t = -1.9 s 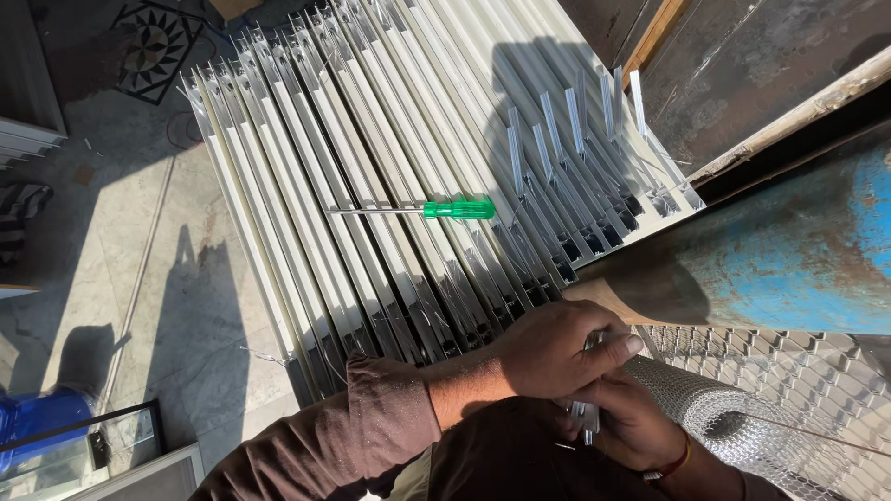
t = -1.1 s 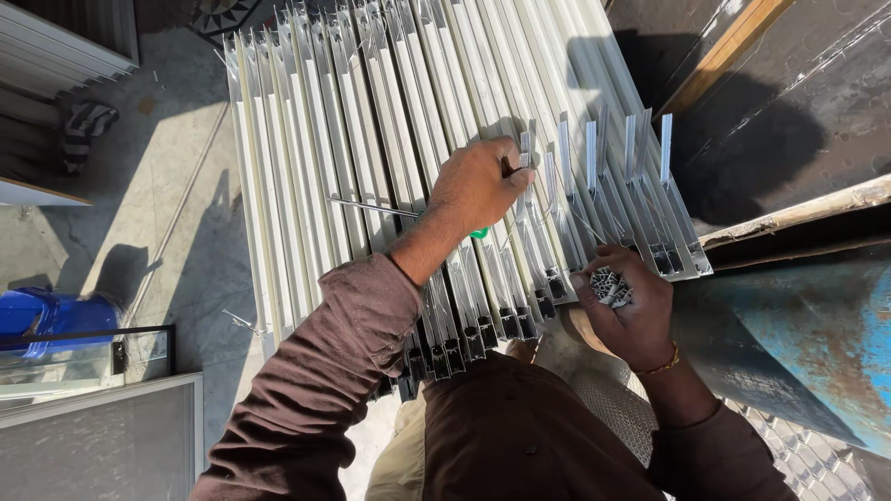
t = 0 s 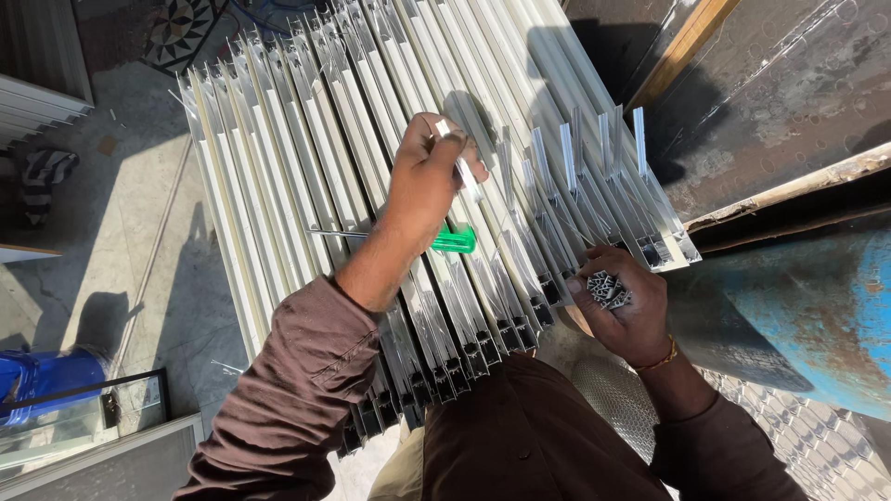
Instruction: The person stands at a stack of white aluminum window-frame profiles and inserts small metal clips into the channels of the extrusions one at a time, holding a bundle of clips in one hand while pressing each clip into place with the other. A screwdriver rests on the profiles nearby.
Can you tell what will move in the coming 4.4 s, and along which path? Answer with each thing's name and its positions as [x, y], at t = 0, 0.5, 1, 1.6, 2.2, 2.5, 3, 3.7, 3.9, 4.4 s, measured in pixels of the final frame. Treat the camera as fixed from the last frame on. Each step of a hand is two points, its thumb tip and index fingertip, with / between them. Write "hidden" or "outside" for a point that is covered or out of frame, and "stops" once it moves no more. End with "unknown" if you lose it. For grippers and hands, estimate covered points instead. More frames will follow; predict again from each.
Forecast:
bundle of short aluminum clips: [607, 289] [607, 289] [604, 289] [604, 291] [602, 292] [601, 295] [597, 293] [598, 296] [597, 294] [587, 290]
small bunch of aluminum clips: [458, 156] [491, 146] [497, 149] [503, 153] [515, 169] [521, 178] [533, 195] [506, 129] [515, 136] [539, 157]
left hand: [474, 139]/[474, 138] [516, 173]/[493, 162] [527, 241]/[539, 229] [528, 174]/[509, 171] [572, 212]/[554, 189] [565, 214]/[555, 202] [549, 204]/[542, 196] [532, 148]/[511, 154] [581, 181]/[560, 167] [559, 166]/[547, 158]

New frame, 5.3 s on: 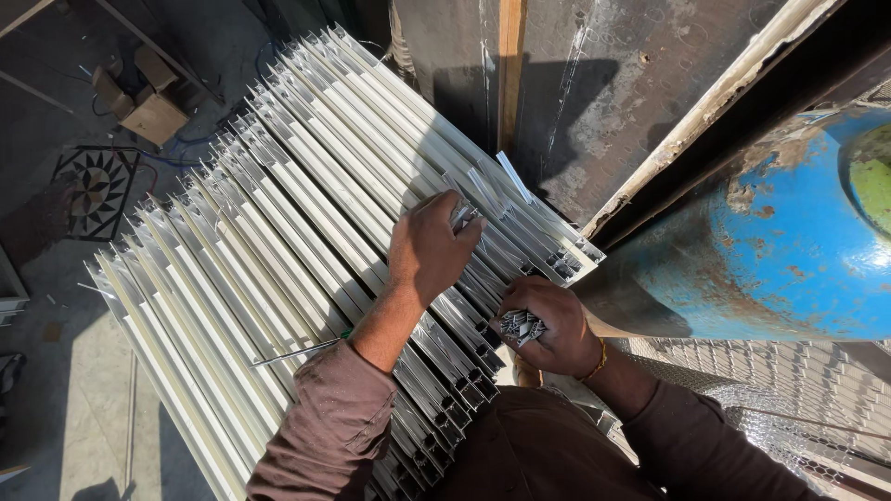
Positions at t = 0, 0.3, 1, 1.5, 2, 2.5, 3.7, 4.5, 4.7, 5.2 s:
small bunch of aluminum clips: [464, 216] [485, 232] [407, 194] [441, 177] [445, 178] [448, 180] hidden [460, 156] [515, 184] [484, 163]
left hand: [476, 215]/[455, 207] [488, 220]/[469, 212] [408, 172]/[418, 174] [468, 190]/[448, 189] [506, 244]/[505, 233] [477, 185]/[462, 185] [544, 235]/[539, 228] [479, 166]/[464, 171] [508, 183]/[492, 166] [507, 176]/[490, 173]

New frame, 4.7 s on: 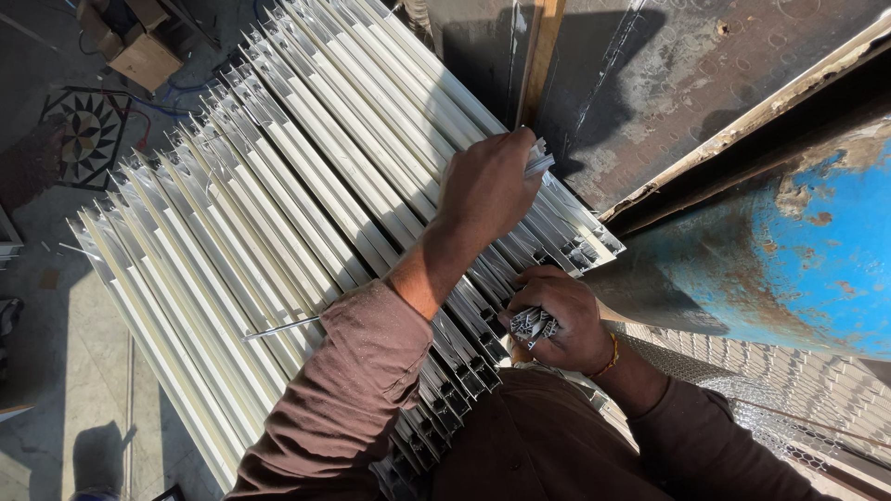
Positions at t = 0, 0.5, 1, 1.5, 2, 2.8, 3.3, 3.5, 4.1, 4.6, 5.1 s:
bundle of short aluminum clips: [533, 326] [533, 326] [532, 326] [533, 326] [532, 326] [536, 327] [541, 318] [547, 311] outside outside outside
small bunch of aluminum clips: [537, 161] [507, 137] [471, 109] [508, 122] [589, 158] [612, 220] [336, 138] [135, 333] outside outside outside
short aluminum clip: [532, 155] [532, 155] [532, 155] [532, 155] [584, 162] hidden hidden hidden hidden hidden hidden
left hand: [530, 160]/[514, 141] [531, 153]/[513, 148] [494, 108]/[499, 116] [527, 141]/[505, 144] [581, 166]/[559, 152] [596, 198]/[593, 186] [369, 118]/[391, 119] [108, 295]/[188, 302] outside outside outside
right hand: [504, 322]/[514, 307] [507, 327]/[513, 314] [505, 324]/[517, 312] [504, 322]/[517, 312] [505, 331]/[514, 314] [509, 331]/[516, 311] [507, 320]/[519, 310] [515, 318]/[521, 302] outside outside outside

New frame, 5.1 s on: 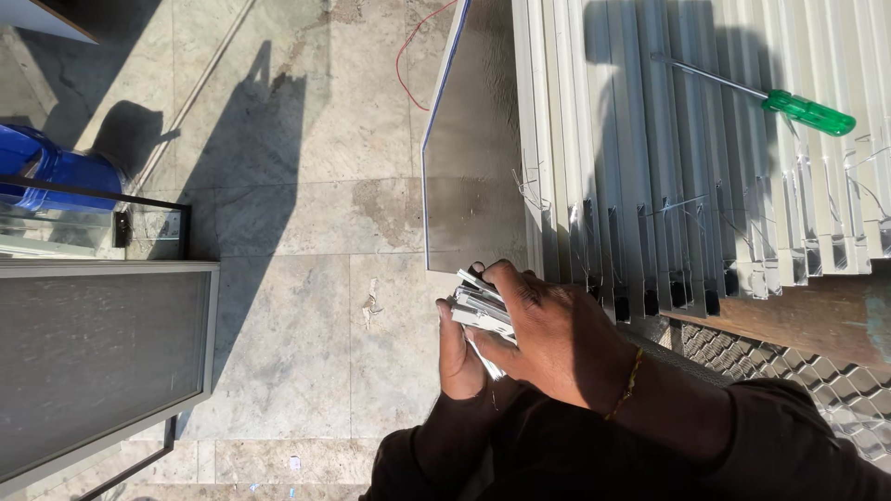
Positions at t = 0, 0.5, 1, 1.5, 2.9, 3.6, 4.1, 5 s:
bundle of short aluminum clips: [483, 309] [483, 330] [531, 372] [514, 361] [517, 298] stops
thin curled metal shaving: [530, 191] [530, 191] [530, 191] [530, 191] [556, 196] [570, 171] hidden hidden
left hand: [432, 308]/[488, 278] [482, 325]/[496, 288] [526, 418]/[552, 356] [550, 401]/[552, 360] [554, 306]/[538, 287] stops
right hand: [474, 337]/[487, 280] [498, 390]/[491, 282] [520, 410]/[501, 314] [548, 219]/[554, 181] [548, 214]/[547, 202] [562, 186]/[555, 173] [598, 299]/[578, 237] [621, 239]/[603, 209]

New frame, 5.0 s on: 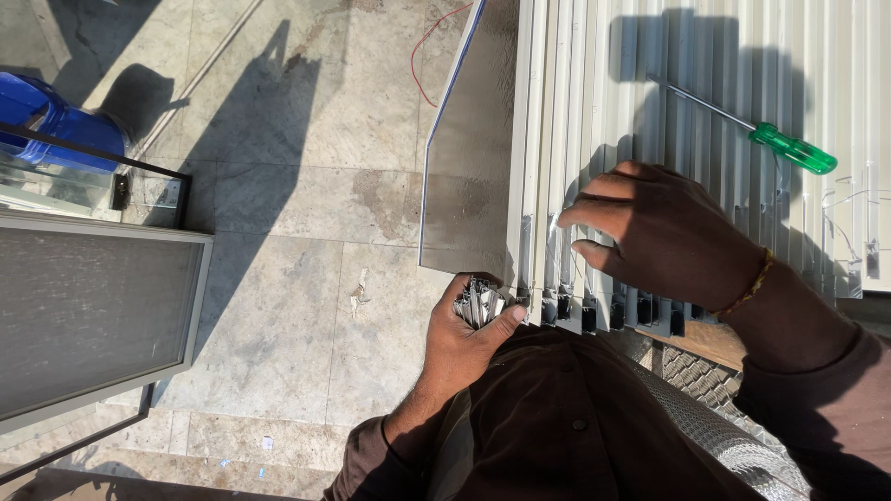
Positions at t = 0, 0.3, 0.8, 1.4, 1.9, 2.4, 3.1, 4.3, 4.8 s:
right hand: [588, 252]/[573, 221] [557, 290]/[568, 241] [579, 253]/[577, 166] [558, 228]/[563, 221] [558, 223]/[567, 222] [561, 190]/[555, 152] [578, 278]/[568, 227] [589, 235]/[602, 168] [576, 230]/[602, 180]

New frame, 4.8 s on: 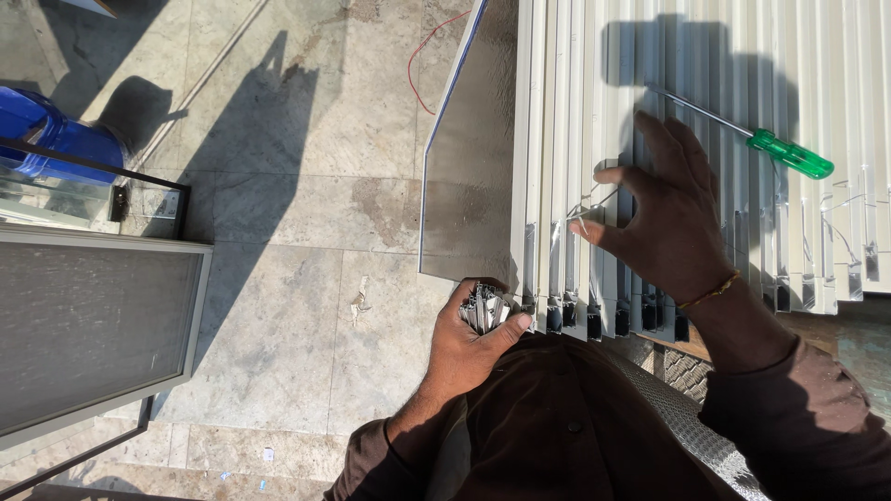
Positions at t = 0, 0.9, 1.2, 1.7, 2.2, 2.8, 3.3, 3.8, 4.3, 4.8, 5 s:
thin curled metal shaving: [590, 209] [581, 232] [578, 204] [576, 224] [585, 187] [458, 246] hidden hidden hidden hidden hidden
right hand: [577, 235]/[600, 186] [576, 246]/[573, 230] [571, 223]/[580, 214] [572, 224]/[578, 218] [578, 208]/[588, 193] [553, 247]/[542, 201] [667, 235]/[669, 203] [623, 253]/[623, 239] [643, 204]/[652, 202] [650, 222]/[651, 198] [680, 226]/[687, 197]

